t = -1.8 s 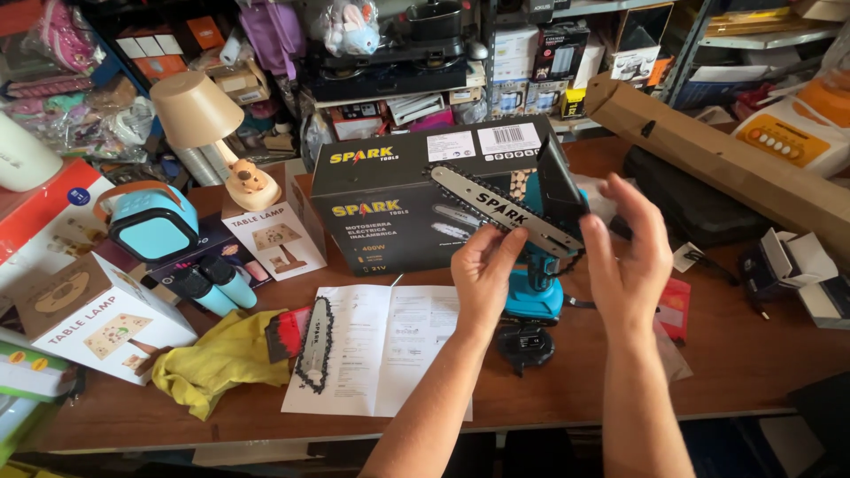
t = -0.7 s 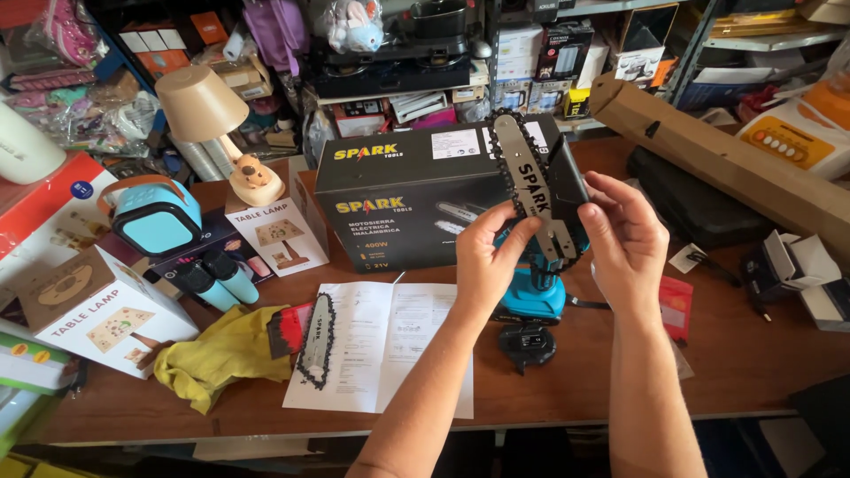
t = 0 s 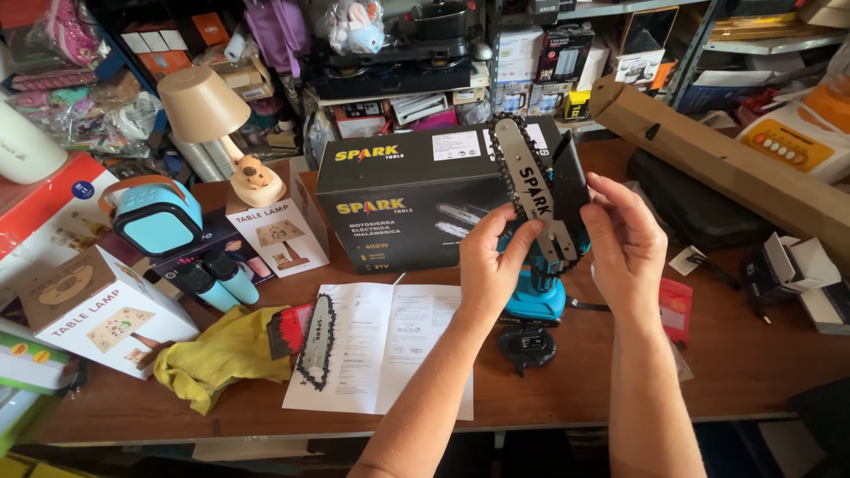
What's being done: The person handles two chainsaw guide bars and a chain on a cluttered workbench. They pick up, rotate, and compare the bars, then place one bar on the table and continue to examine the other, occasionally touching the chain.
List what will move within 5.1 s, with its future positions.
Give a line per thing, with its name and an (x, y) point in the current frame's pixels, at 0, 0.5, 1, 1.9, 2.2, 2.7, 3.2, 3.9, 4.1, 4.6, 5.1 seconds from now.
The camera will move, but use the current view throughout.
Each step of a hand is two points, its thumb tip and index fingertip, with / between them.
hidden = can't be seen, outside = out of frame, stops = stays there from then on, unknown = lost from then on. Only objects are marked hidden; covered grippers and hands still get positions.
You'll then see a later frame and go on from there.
left hand: (541, 220)/(535, 210) (545, 221)/(540, 209) (531, 219)/(533, 207) (526, 211)/(511, 170) (529, 211)/(516, 183) (528, 220)/(519, 198) (528, 223)/(518, 204) (533, 235)/(522, 212) (535, 235)/(523, 211) (536, 233)/(521, 212) (539, 237)/(524, 218)
right hand: (589, 206)/(595, 178) (585, 207)/(587, 178) (565, 217)/(591, 179) (567, 218)/(590, 186) (567, 219)/(591, 186) (566, 218)/(590, 186) (568, 220)/(589, 185) (561, 274)/(594, 200) (569, 274)/(593, 201) (561, 271)/(601, 205) (566, 266)/(605, 207)

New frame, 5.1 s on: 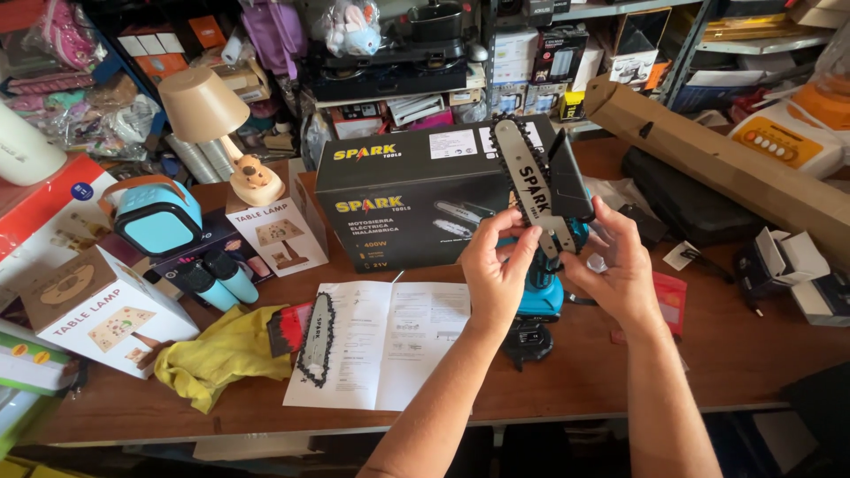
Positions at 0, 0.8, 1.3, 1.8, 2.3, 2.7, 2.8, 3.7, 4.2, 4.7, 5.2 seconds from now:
silver SPARK guide bar with chain: (533, 189) (532, 189) (523, 193) (525, 191) (500, 198) (496, 193) (496, 192) (483, 224) (485, 218) (471, 226) (479, 212)
left hand: (535, 231)/(520, 212) (535, 230)/(518, 214) (532, 233)/(517, 218) (532, 230)/(517, 215) (514, 226)/(511, 216) (510, 224)/(510, 216) (508, 223)/(509, 214) (506, 245)/(506, 239) (505, 243)/(502, 240) (495, 248)/(491, 237) (500, 240)/(494, 231)
right hand: (561, 259)/(598, 200) (569, 263)/(593, 204) (568, 256)/(596, 201) (565, 258)/(596, 201) (573, 250)/(594, 198) (577, 243)/(594, 200) (579, 242)/(593, 199) (553, 252)/(585, 229) (574, 242)/(584, 235) (559, 245)/(570, 235) (569, 254)/(574, 254)

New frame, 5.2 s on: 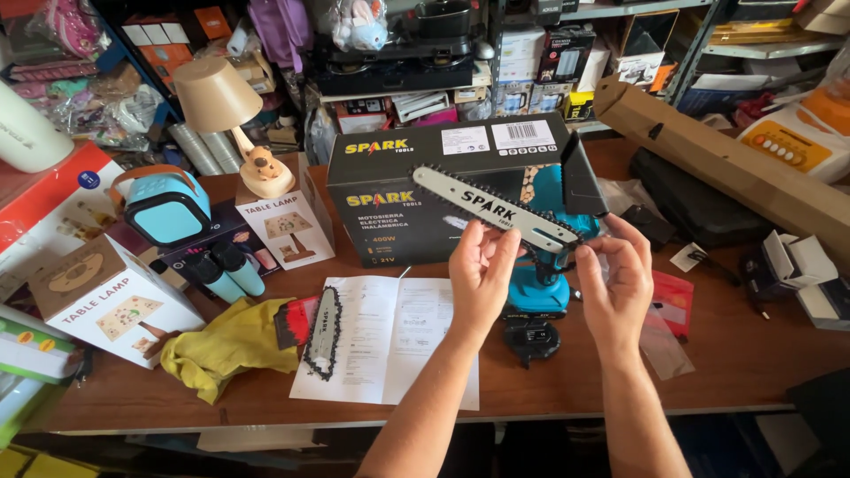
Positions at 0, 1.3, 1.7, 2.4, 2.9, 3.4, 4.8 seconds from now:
silver SPARK guide bar with chain: (494, 208) (507, 196) (512, 197) (512, 196) (506, 191) (501, 184) (504, 184)
left hand: (514, 237)/(509, 227) (523, 225)/(517, 218) (527, 226)/(521, 215) (524, 225)/(517, 215) (521, 221)/(509, 206) (523, 210)/(515, 206) (516, 215)/(511, 200)
right hand: (584, 252)/(590, 252) (575, 250)/(585, 250) (577, 251)/(586, 251) (566, 240)/(602, 222) (562, 238)/(623, 194) (564, 234)/(619, 175) (542, 255)/(611, 177)

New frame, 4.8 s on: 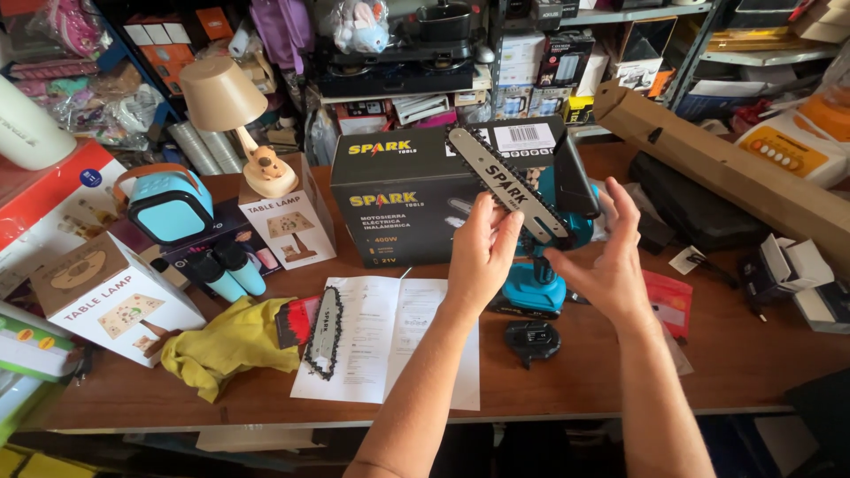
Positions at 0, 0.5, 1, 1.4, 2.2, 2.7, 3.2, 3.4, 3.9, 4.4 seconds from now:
silver SPARK guide bar with chain: (507, 185) (508, 186) (507, 187) (482, 208) (438, 302) (436, 303) (454, 254) (485, 228) (502, 188) (495, 189)
left hand: (519, 216)/(514, 201) (520, 216)/(514, 202) (520, 217)/(515, 203) (508, 235)/(502, 202) (440, 322)/(438, 318) (437, 322)/(436, 317) (467, 284)/(463, 262) (488, 262)/(486, 241) (516, 223)/(510, 213) (510, 220)/(504, 211)
right hand: (544, 256)/(613, 179) (562, 256)/(614, 176) (579, 256)/(623, 172) (571, 272)/(630, 210) (547, 223)/(558, 227) (553, 222)/(557, 236) (513, 307)/(517, 280) (539, 299)/(545, 277) (576, 253)/(584, 242) (564, 250)/(581, 237)

